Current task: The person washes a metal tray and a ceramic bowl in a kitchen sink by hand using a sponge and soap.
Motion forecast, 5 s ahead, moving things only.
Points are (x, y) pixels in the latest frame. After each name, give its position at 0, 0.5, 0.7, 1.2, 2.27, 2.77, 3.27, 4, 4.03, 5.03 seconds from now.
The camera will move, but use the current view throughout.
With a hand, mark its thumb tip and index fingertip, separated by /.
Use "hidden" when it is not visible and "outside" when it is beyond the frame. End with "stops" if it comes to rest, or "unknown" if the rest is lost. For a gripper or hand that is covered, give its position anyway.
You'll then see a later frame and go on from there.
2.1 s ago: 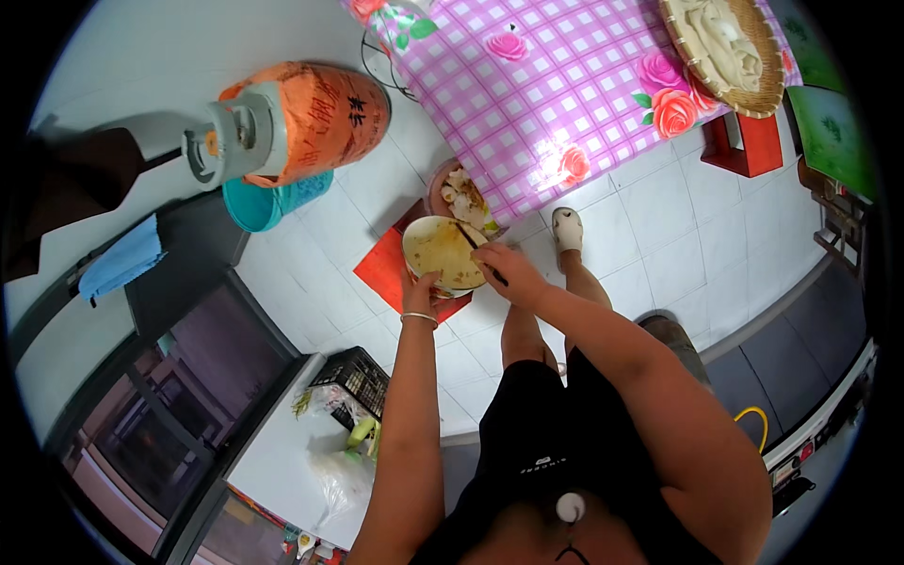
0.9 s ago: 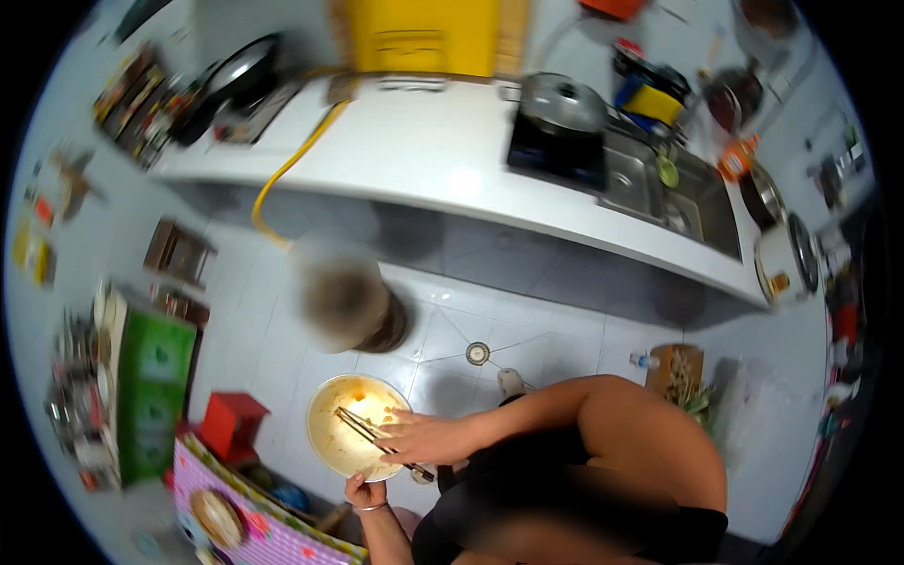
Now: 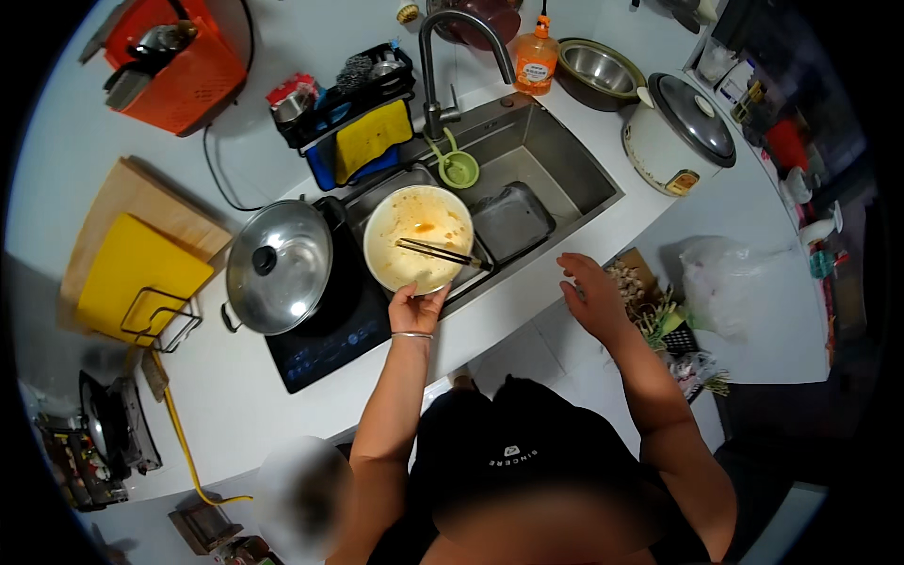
pair of black chopsticks: (442, 254) (426, 227) (420, 232) stops
round translucent white liner sheet: (508, 223) (508, 223) (508, 223) (508, 223) (501, 242) (505, 225) (498, 221) (496, 220) (496, 220) (506, 208)
left hand: (414, 284)/(417, 266) (414, 276)/(409, 268) (406, 295)/(409, 297) (486, 306)/(479, 300) (522, 349)/(483, 330) (526, 346)/(484, 329) (527, 345)/(483, 332) stops
right hand: (568, 283)/(565, 263) (552, 202)/(550, 197) (534, 205)/(531, 204) (496, 206)/(492, 207) (522, 263)/(521, 263) (502, 213)/(499, 209) (495, 213)/(492, 209) (494, 207)/(492, 206) (494, 207)/(492, 207) (525, 197)/(522, 192)

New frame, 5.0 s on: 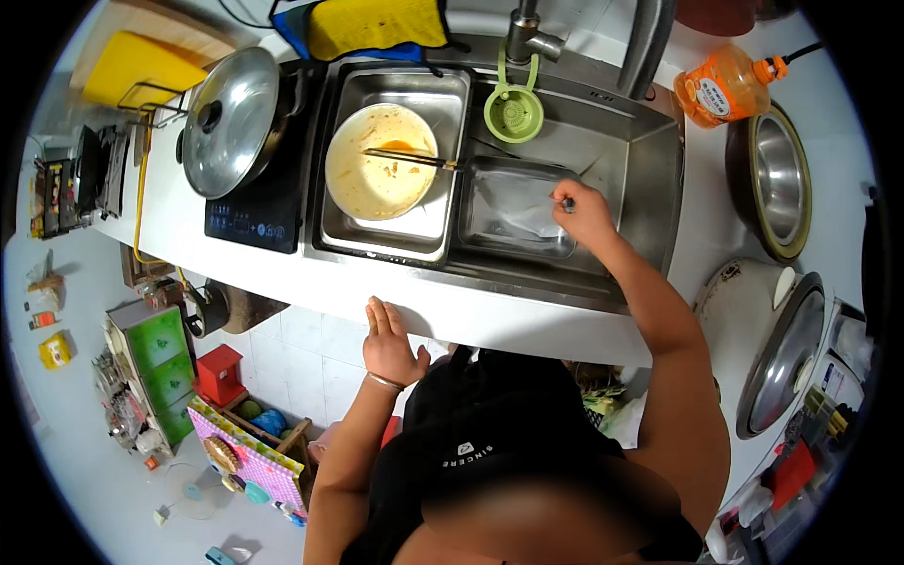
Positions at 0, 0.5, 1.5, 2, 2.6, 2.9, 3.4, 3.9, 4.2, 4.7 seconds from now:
round translucent white liner sheet: (521, 203) (521, 274) (224, 426) (279, 493) (316, 486) (319, 471) (328, 461) stops
left hand: (419, 346)/(388, 304) (389, 398)/(368, 372) (380, 488)/(383, 487) (429, 473)/(436, 470) (408, 469)/(413, 462) (388, 464)/(395, 455) (370, 472)/(375, 464) (385, 484)/(389, 476) (408, 485)/(410, 481) (381, 486)/(388, 486)
right hand: (560, 207)/(561, 199) (571, 250)/(565, 241) (229, 408)/(228, 408) (278, 479)/(277, 479) (303, 472)/(302, 469) (311, 450)/(312, 449) (324, 441)/(322, 442) (325, 442)/(322, 439) (299, 395)/(299, 391) (336, 376)/(339, 372)

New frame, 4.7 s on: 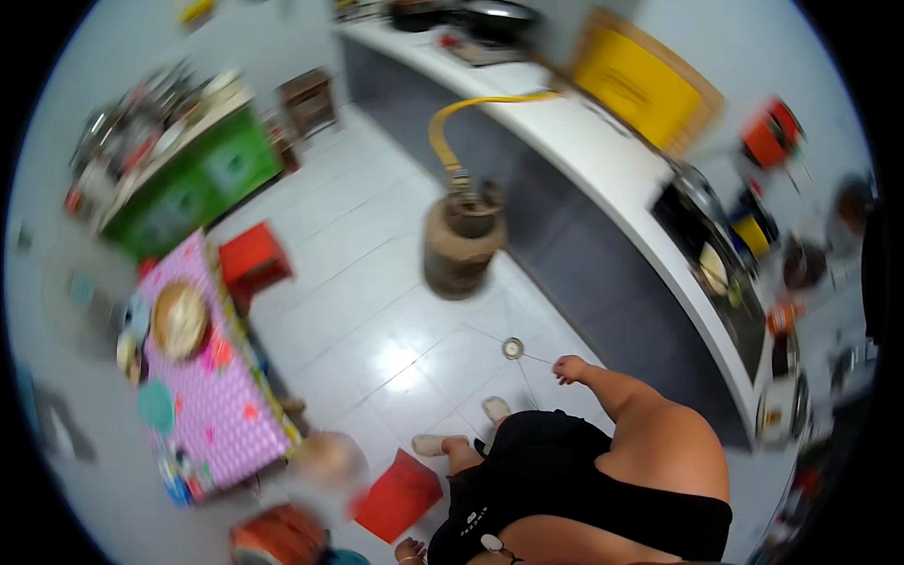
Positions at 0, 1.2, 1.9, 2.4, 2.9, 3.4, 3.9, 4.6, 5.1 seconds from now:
blue sponge: hidden hidden (767, 216) (767, 216) (767, 216) (771, 219) (764, 211) (790, 353) (789, 339)
left hand: (412, 531)/(418, 536) (701, 315)/(701, 310) (728, 343)/(727, 337) (755, 341)/(749, 331) (759, 325)/(752, 333) (780, 230)/(780, 226) (774, 220)/(774, 216) (804, 341)/(809, 344) (814, 320)/(815, 323)
right hand: (564, 375)/(565, 374) (763, 370)/(765, 365) (772, 291)/(770, 289) (767, 311)/(762, 308) (760, 332)/(749, 329) (753, 343)/(748, 343) (770, 333)/(766, 331) (805, 356)/(801, 340) (800, 336)/(798, 333)

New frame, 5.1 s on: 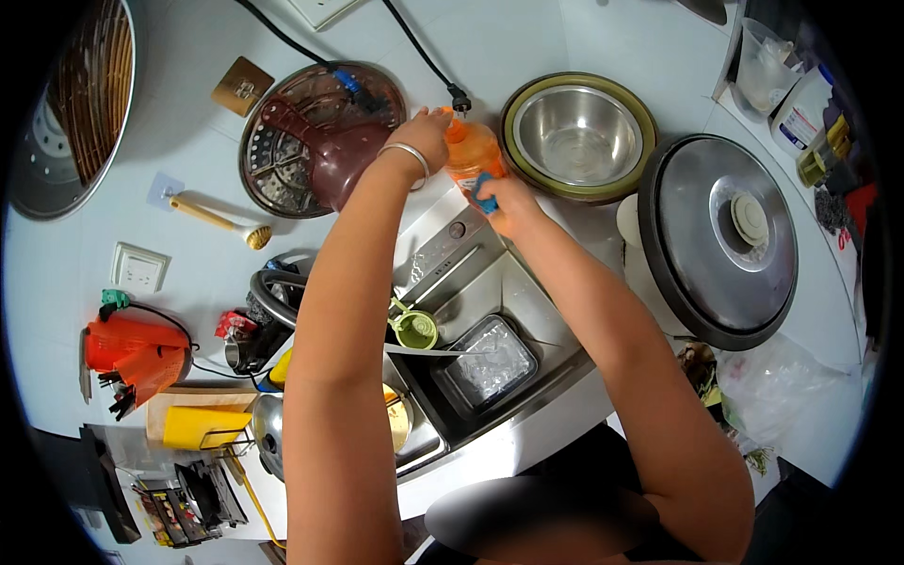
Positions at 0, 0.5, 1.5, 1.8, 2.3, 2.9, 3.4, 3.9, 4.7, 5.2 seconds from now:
pair of black chopsticks: (384, 407) (384, 407) (384, 407) (390, 402) (394, 424) (468, 392) (464, 393) (464, 397) (451, 356) (471, 342)
blue sponge: (484, 194) (443, 155) (491, 352) (486, 354) (482, 368) (483, 336) (481, 352) (479, 375) (484, 352) (541, 349)
left hand: (429, 140)/(441, 116) (413, 141)/(442, 120) (427, 420)/(430, 412) (396, 397)/(417, 387) (429, 433)/(439, 431) (474, 406)/(487, 413) (476, 411)/(488, 421) (474, 421)/(467, 418) (462, 349)/(464, 346) (467, 347)/(469, 337)
right hand: (474, 185)/(469, 177) (442, 150)/(440, 127) (476, 347)/(475, 340) (472, 353)/(469, 350) (481, 361)/(464, 359) (460, 338)/(461, 338) (458, 334)/(460, 346) (458, 338)/(460, 352) (481, 367)/(479, 358) (534, 357)/(526, 346)

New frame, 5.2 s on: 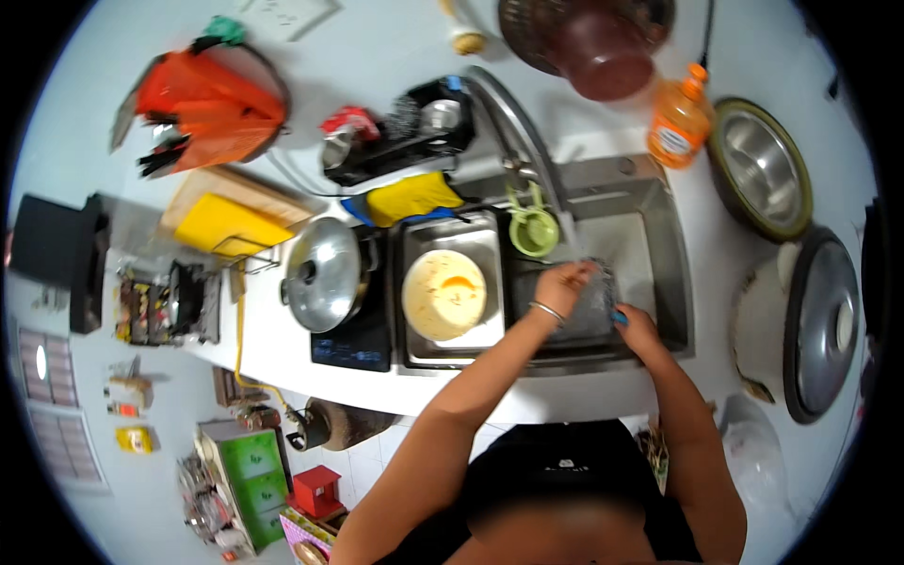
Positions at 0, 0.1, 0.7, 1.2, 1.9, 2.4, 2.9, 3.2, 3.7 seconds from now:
pair of black chopsticks: (585, 274) (570, 267) (231, 228) (125, 173) hidden hidden hidden hidden hidden
shallow rectangular metal tray: (576, 304) (576, 304) (576, 304) (576, 304) (553, 305) (584, 308) (591, 303) stops
blue sponge: (619, 318) (618, 319) (620, 311) (628, 311) (551, 288) (572, 308) (595, 262) (544, 298) hidden
left hand: (573, 277)/(580, 269) (569, 270)/(575, 259) (216, 234)/(234, 214) (98, 176)/(104, 169) (537, 334)/(522, 311) (539, 333)/(537, 336) (552, 348)/(548, 340) (555, 345)/(553, 331) (546, 336)/(544, 325)
right hand: (613, 322)/(611, 307) (613, 324)/(613, 309) (614, 319)/(615, 306) (621, 317)/(625, 312) (559, 320)/(550, 304) (564, 312)/(568, 306) (583, 278)/(590, 269) (544, 305)/(546, 293) (596, 324)/(589, 322)

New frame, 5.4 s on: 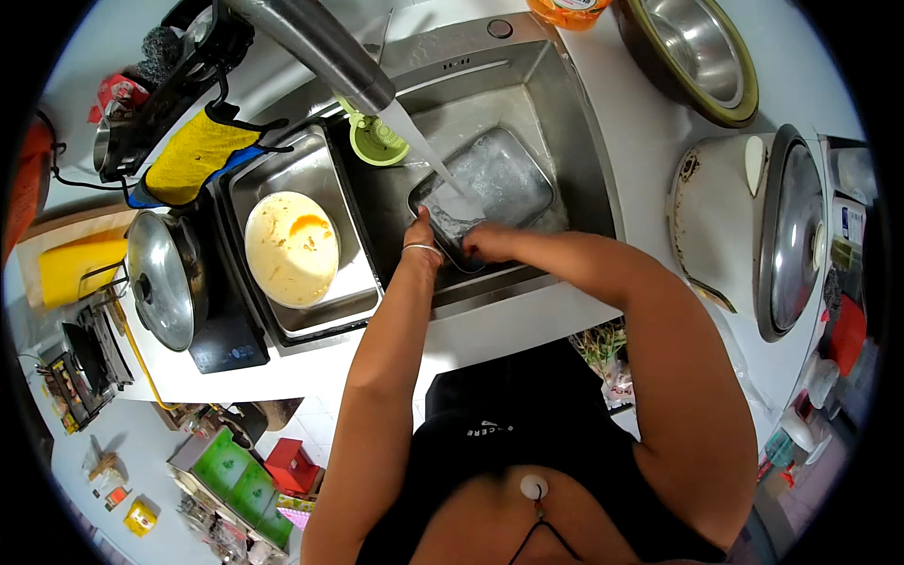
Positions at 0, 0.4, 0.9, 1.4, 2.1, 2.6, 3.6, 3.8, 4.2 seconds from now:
shallow rectangular metal tray: (482, 196) (483, 202) (477, 209) (489, 209) (472, 207) (477, 200) (500, 206) (504, 200) (508, 203)
blue sponge: hidden hidden (503, 169) (420, 205) (479, 166) (416, 213) hidden hidden hidden
left hand: (420, 206)/(439, 209) (420, 208)/(432, 218) (442, 233)/(441, 231) (449, 242)/(451, 237) (405, 196)/(434, 202) (392, 203)/(422, 198) (434, 213)/(424, 206) (466, 249)/(465, 242) (469, 252)/(466, 247)
right hand: (477, 254)/(469, 253) (467, 256)/(463, 253) (508, 173)/(509, 170) (428, 213)/(420, 195) (482, 184)/(482, 171) (419, 229)/(414, 212) (544, 228)/(544, 222) (542, 203)/(542, 198) (545, 224)/(549, 219)

